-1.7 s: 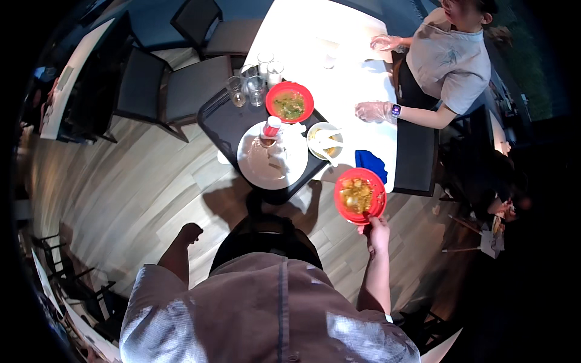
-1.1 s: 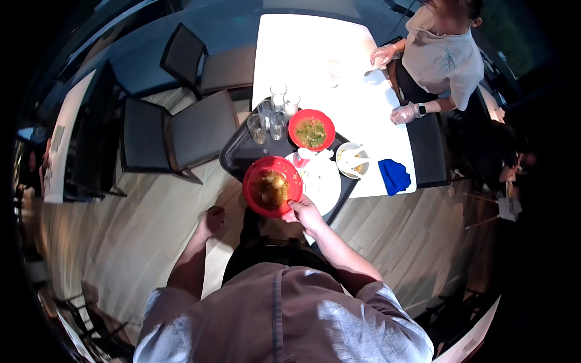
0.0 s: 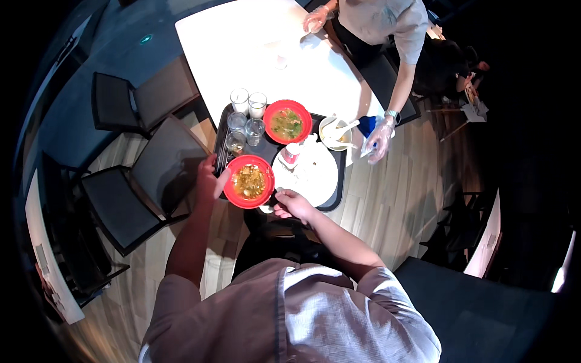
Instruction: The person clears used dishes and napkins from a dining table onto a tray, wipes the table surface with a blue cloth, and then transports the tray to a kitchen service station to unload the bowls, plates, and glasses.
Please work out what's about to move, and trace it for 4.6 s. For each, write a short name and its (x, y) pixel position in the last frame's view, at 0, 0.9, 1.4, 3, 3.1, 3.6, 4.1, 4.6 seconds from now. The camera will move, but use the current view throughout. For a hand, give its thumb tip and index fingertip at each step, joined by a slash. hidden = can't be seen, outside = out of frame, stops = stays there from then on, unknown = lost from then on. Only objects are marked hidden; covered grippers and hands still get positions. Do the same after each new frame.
left hand: (227, 169)/(216, 156) (218, 221)/(216, 225) (249, 281)/(248, 284) (113, 255)/(114, 255) (96, 241)/(97, 243) (88, 189)/(89, 199) (99, 192)/(96, 201) (107, 190)/(104, 198)
right hand: (278, 193)/(276, 198) (351, 243)/(351, 246) (348, 204)/(349, 202) (206, 245)/(211, 244) (185, 253)/(191, 250) (161, 243)/(166, 240) (158, 259)/(171, 269) (182, 266)/(176, 278)

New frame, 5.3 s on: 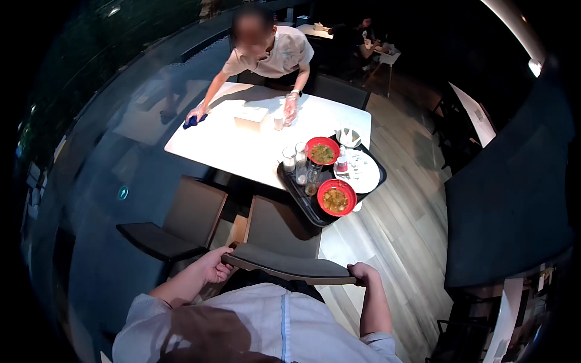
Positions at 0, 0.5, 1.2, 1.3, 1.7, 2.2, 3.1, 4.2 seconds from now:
gray padded chair: (285, 247) (288, 237) (272, 240) stops
gray padded chair: (180, 225) (180, 225) (180, 225) (180, 225) (180, 225) (178, 225) (177, 176) (175, 155)
left hand: (232, 246)/(230, 258) (246, 227)/(244, 235) (195, 291)/(192, 294) (184, 288)/(181, 292) (137, 249)/(143, 256) (146, 234)/(149, 240) (149, 161)/(152, 175) (151, 154)/(153, 155)
right hand: (348, 263)/(352, 276) (341, 255)/(342, 267) (315, 305)/(317, 307) (304, 303)/(306, 304) (223, 274)/(226, 276) (196, 250)/(204, 255) (211, 198)/(216, 196) (199, 168)/(197, 159)

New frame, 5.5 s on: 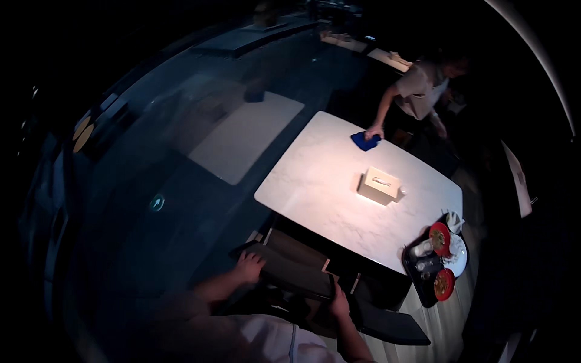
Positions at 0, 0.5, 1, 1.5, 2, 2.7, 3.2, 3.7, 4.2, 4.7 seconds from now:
red bowl with yellow-brown leftovers: (444, 284) (444, 284) (444, 284) (444, 284) (444, 284) (444, 284) (444, 284) (442, 276) (423, 254) (431, 244)
red bowl with green vegetable soup: (439, 239) (439, 239) (439, 239) (439, 239) (439, 239) (439, 239) (439, 239) (442, 230) (434, 221) (442, 219)
black serving tray: (434, 262) (434, 262) (434, 262) (434, 262) (434, 262) (434, 262) (427, 260) (440, 253) (426, 245) (429, 245)
left hand: (258, 275)/(265, 262) (314, 318)/(325, 312) outside (448, 356)/(445, 352) (454, 322)/(450, 322) (395, 290)/(395, 289) (377, 288)/(375, 283) (404, 265)/(402, 264) (383, 223)/(383, 226) (392, 195)/(386, 197)
right hand: (331, 300)/(337, 283) outside outside outside (426, 360)/(423, 360) (456, 251)/(454, 251) (445, 235)/(442, 240) (451, 244)/(447, 251) (445, 254)/(438, 260) (447, 263)/(439, 269)

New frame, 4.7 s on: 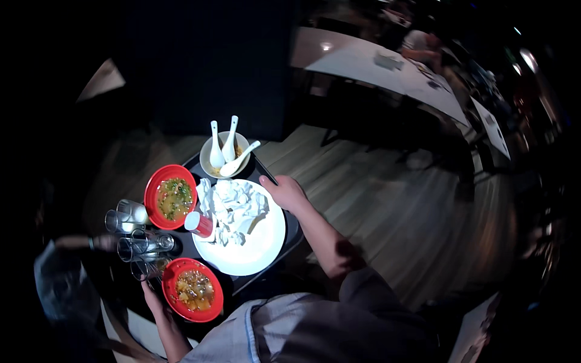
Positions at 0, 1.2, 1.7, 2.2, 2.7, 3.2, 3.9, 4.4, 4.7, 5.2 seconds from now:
red bowl with yellow-brown leftovers: (192, 289) (120, 272) (130, 252) (125, 256) (143, 236) (184, 200) (300, 99) (343, 37) (361, 25) (384, 13)
red bowl with green vegetable soup: (171, 197) (140, 220) (143, 246) (141, 263) (147, 238) (211, 175) (357, 53) (384, 22) (395, 12) (407, 5)
black serving tray: (213, 231) (161, 255) (154, 255) (154, 269) (156, 242) (201, 197) (328, 85) (369, 42) (384, 28) (400, 17)
left hand: (141, 275)/(150, 268) (106, 204)/(120, 204) (121, 190)/(135, 200) (122, 198)/(134, 208) (135, 179)/(149, 191) (175, 137)/(183, 155) (291, 52)/(294, 70) (320, 20)/(322, 32) (341, 8)/(341, 19) (367, 1)/(364, 9)
right hand: (264, 177)/(272, 188) (249, 277)/(254, 280) (237, 310)/(236, 310) (219, 317)/(221, 317) (226, 308)/(223, 303) (293, 276)/(290, 271) (405, 143)/(395, 151) (420, 73)/(412, 80) (424, 55)/(422, 66) (431, 38)/(429, 45)

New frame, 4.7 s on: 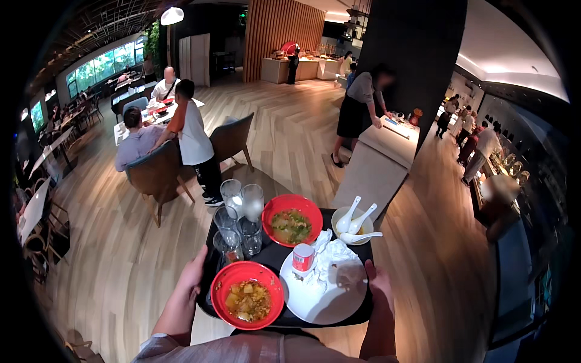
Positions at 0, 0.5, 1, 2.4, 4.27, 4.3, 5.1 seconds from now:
red bowl with yellow-brown leftovers: (247, 295) (267, 208) (280, 153) (263, 95) (249, 73) (249, 73) (250, 68)
red bowl with green vegetable soup: (291, 221) (300, 154) (296, 115) (266, 77) (254, 65) stops
black serving tray: (285, 266) (296, 181) (293, 131) (268, 84) (256, 67) stops
left hand: (200, 247)/(213, 259) (239, 168)/(241, 181) (257, 123)/(263, 130) (250, 82)/(253, 86) (241, 66)/(243, 69) (242, 66)/(243, 69) (244, 62)/(243, 66)
right hand: (368, 261)/(367, 272) (354, 179)/(356, 192) (338, 129)/(338, 138) (289, 80)/(289, 84) (267, 66)/(268, 69) (268, 66)/(270, 68) (267, 61)/(269, 64)

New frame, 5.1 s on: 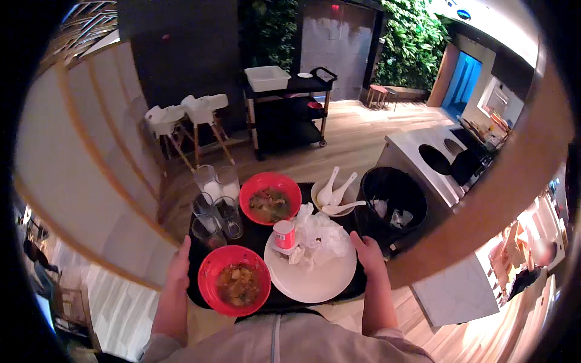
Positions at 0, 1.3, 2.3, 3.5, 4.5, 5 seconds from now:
red bowl with yellow-brown leftovers: (234, 280) (345, 111) (409, 125) (421, 127) stops
red bowl with green vegetable soup: (270, 199) (371, 110) (428, 154) (432, 164) (444, 162) (448, 166)
black serving tray: (273, 248) (364, 121) (416, 144) (421, 148) stops
left hand: (187, 237)/(191, 244) (332, 95)/(334, 103) (413, 126)/(410, 131) (424, 136)/(424, 138) (358, 117)/(356, 118) (385, 112)/(385, 113)
right hand: (356, 232)/(361, 238) (400, 135)/(399, 146) (423, 166)/(419, 170) (419, 159)/(416, 162) (449, 161)/(447, 163) (455, 162)/(456, 165)

